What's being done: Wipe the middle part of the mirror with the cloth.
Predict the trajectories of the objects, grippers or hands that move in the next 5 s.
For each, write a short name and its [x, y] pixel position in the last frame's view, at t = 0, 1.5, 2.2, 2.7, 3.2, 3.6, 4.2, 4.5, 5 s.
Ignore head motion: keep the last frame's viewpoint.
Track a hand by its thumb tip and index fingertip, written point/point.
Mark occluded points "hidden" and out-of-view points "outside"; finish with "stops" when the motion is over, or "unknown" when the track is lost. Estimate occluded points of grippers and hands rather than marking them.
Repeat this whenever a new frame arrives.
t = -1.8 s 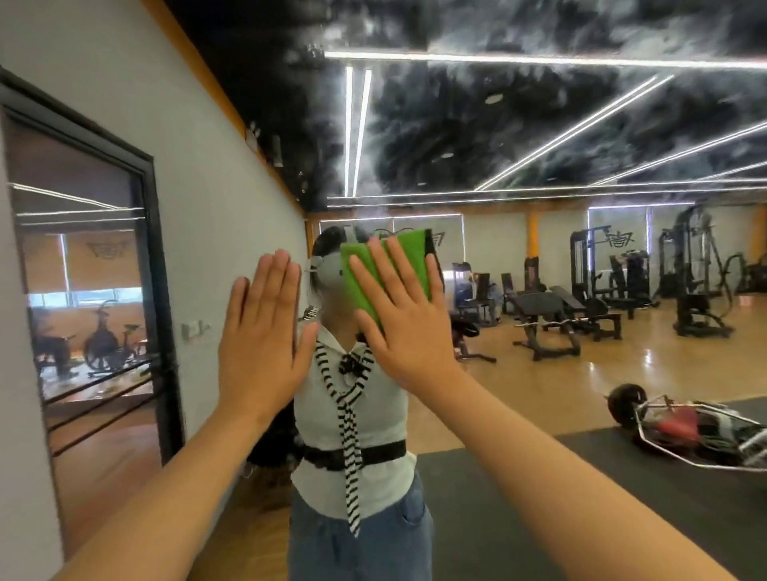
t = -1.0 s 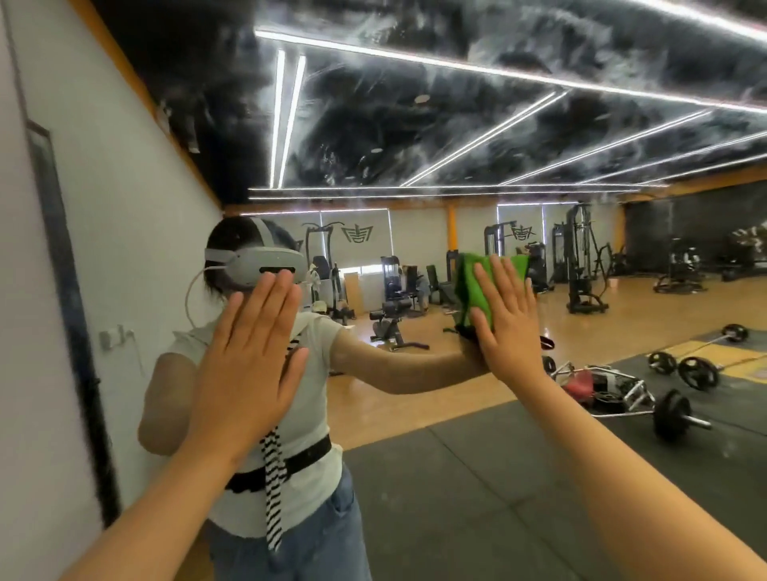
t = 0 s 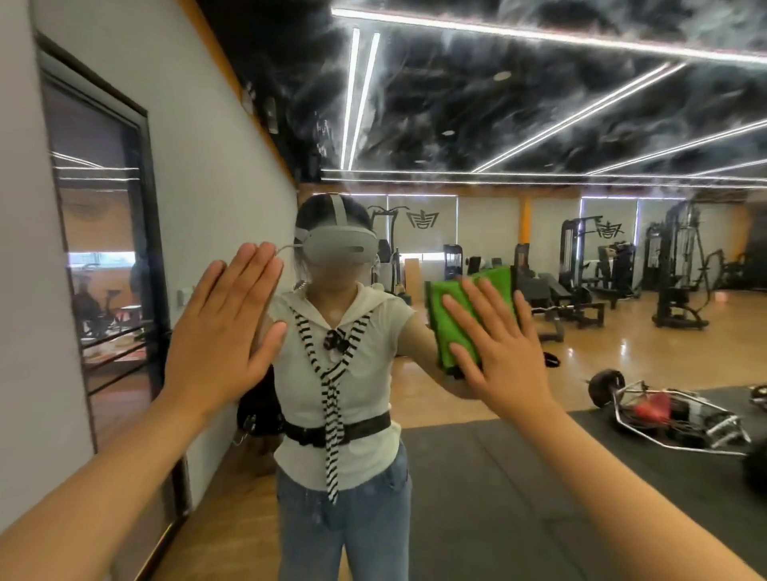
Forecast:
green cleaning cloth: [472, 316] [337, 408] [276, 432] [240, 370] [224, 292] [222, 245] [212, 213] [207, 188] [65, 216]
left hand: [283, 315]/[274, 249] [278, 319]/[271, 255] [165, 388]/[139, 328] [163, 388]/[139, 329] [167, 387]/[144, 328] [168, 389]/[149, 331] stops
right hand: [453, 336]/[453, 289] [306, 433]/[309, 384] [261, 470]/[240, 426] [222, 411]/[201, 365] [205, 330]/[194, 282] [192, 273]/[196, 222] [193, 235]/[199, 178] [170, 210]/[195, 150] [46, 258]/[32, 206]

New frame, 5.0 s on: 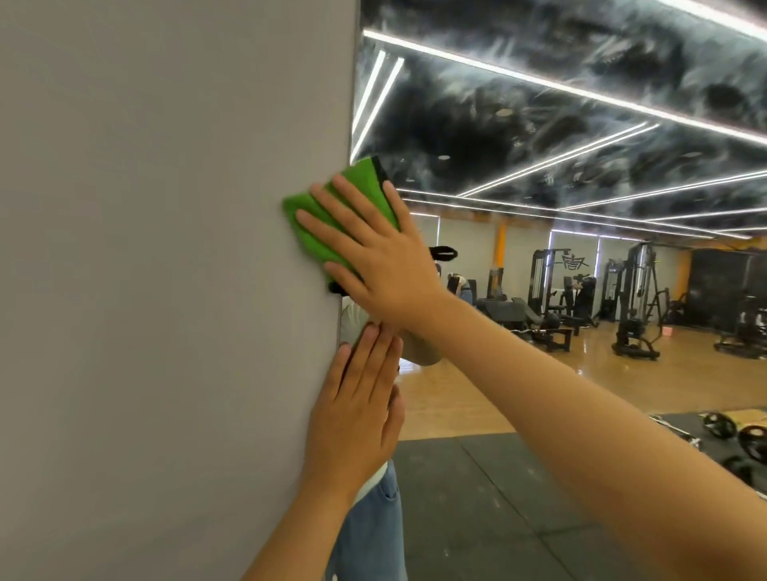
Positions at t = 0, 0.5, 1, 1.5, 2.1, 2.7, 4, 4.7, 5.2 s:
green cleaning cloth: [345, 216] [383, 273] [438, 333] [438, 386] [437, 418] [495, 450] [516, 492] [543, 464] [513, 445]
left hand: [396, 383]/[390, 328] [369, 424]/[343, 370] [368, 426]/[337, 370] [322, 427]/[313, 373] [316, 433]/[313, 377] [377, 448]/[362, 396] [382, 442]/[363, 395] [553, 492]/[548, 438] [526, 451]/[524, 408]
right hand: [326, 252]/[311, 204] [368, 311]/[351, 265] [411, 354]/[417, 307] [405, 399]/[423, 353] [401, 423]/[432, 387] [467, 450]/[507, 425] [488, 509]/[506, 464] [536, 504]/[539, 448] [563, 460]/[573, 423]

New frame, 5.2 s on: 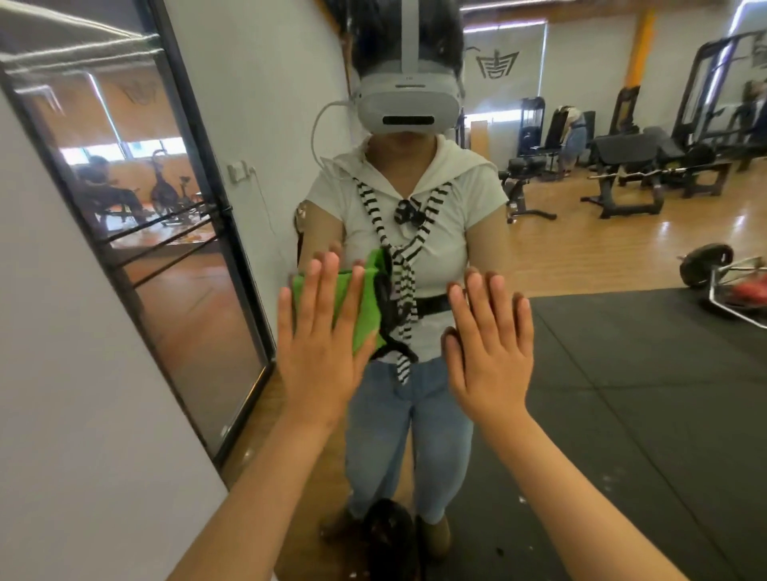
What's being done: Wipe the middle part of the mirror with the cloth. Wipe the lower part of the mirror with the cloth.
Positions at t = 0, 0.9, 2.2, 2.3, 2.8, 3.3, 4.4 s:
green cleaning cloth: [338, 307] [370, 344] [382, 347] [350, 337] [363, 376] [344, 366] [563, 321]
left hand: [375, 313]/[348, 260] [389, 366]/[388, 315] [406, 365]/[423, 334] [370, 344]/[384, 312] [364, 387]/[388, 362] [369, 379]/[376, 344] [556, 343]/[628, 311]
right hand: [453, 324]/[463, 279] [453, 324]/[461, 279] [454, 326]/[466, 279] [452, 330]/[464, 282] [450, 338]/[460, 293] [447, 339]/[457, 292] [702, 295]/[737, 239]

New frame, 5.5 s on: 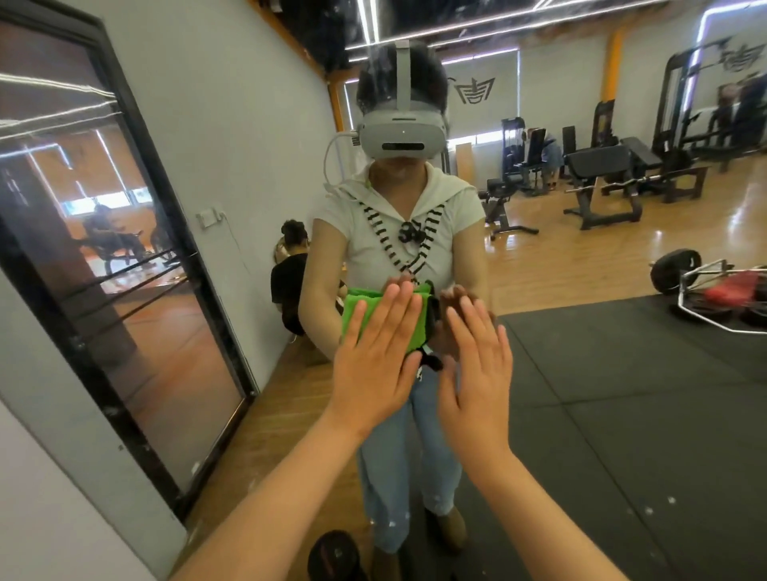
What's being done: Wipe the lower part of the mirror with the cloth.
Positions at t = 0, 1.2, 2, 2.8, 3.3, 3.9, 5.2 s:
green cleaning cloth: [386, 321] [400, 321] [379, 341] [421, 328] [521, 312] [538, 338] [622, 226]
left hand: [417, 345]/[414, 290] [300, 315]/[278, 267] [298, 315]/[277, 269] [327, 339]/[306, 291] [436, 316]/[430, 270] [440, 326]/[435, 282] [452, 325]/[438, 279]
right hand: [452, 355]/[455, 305] [387, 328]/[400, 287] [360, 348]/[382, 312] [394, 333]/[435, 299] [496, 317]/[529, 277] [515, 343]/[555, 309] [606, 231]/[660, 195]

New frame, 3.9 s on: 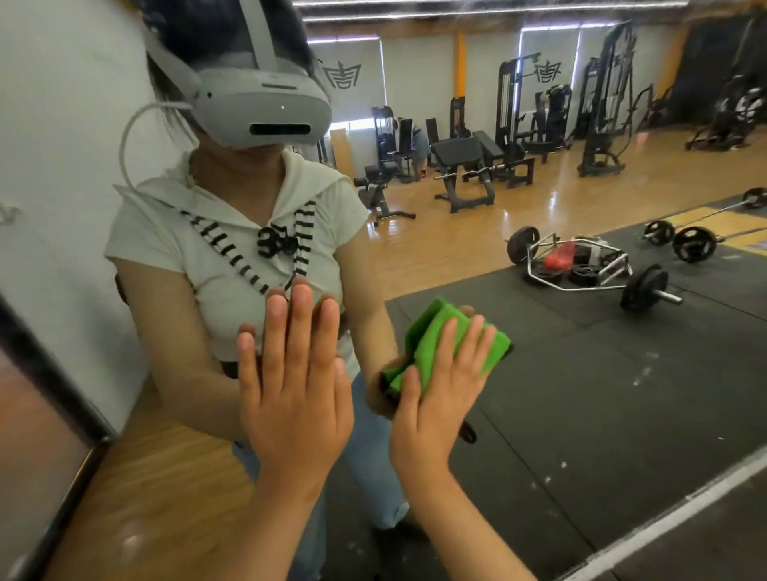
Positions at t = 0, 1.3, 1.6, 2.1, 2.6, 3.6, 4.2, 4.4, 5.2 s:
green cleaning cloth: [448, 347] [524, 207] [457, 163] [488, 240] [542, 291] [594, 278] [544, 328] [570, 305] [610, 309]
left hand: [328, 352]/[314, 295] [344, 350]/[317, 291] [343, 349]/[315, 290] [338, 347]/[312, 289] [466, 297]/[458, 222] [473, 315]/[482, 262] [480, 318]/[483, 263] [480, 318]/[484, 264] [591, 308]/[596, 250]
right hand: [422, 356]/[462, 310] [510, 214]/[558, 171] [434, 176]/[455, 98] [464, 256]/[488, 196] [521, 301]/[545, 251] [573, 290]/[597, 247] [516, 338]/[547, 295] [548, 316]/[569, 271] [578, 321]/[612, 280]

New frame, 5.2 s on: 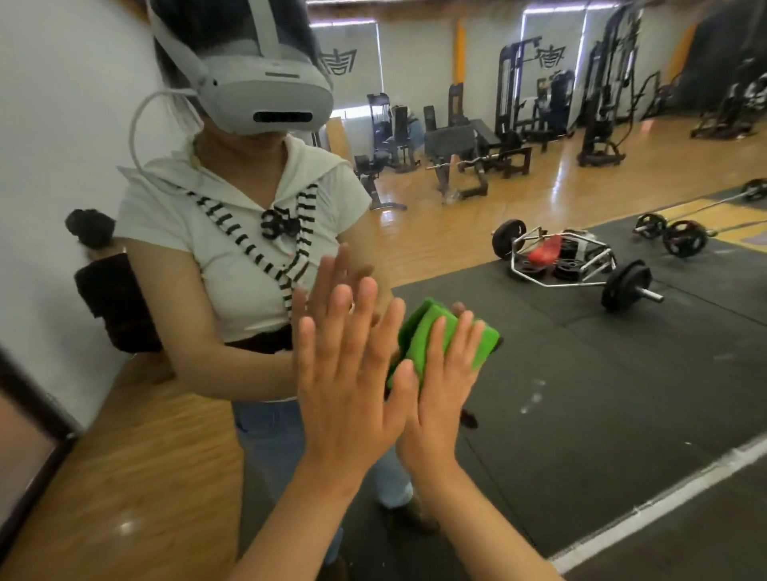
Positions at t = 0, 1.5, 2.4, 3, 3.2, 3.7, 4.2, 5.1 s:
green cleaning cloth: [445, 343] [528, 358] [527, 367] [521, 402] [509, 394] [511, 371] [509, 309] [577, 134]
left hand: [401, 348]/[382, 285] [414, 343]/[404, 293] [414, 342]/[401, 290] [416, 341]/[402, 290] [413, 340]/[400, 290] [413, 340]/[401, 289] [422, 335]/[409, 284] [453, 262]/[435, 203]
right hand: [412, 355]/[447, 310] [517, 362]/[551, 338] [518, 371]/[555, 350] [514, 403]/[551, 388] [505, 391]/[544, 377] [503, 373]/[538, 348] [473, 313]/[504, 265] [547, 134]/[566, 76]

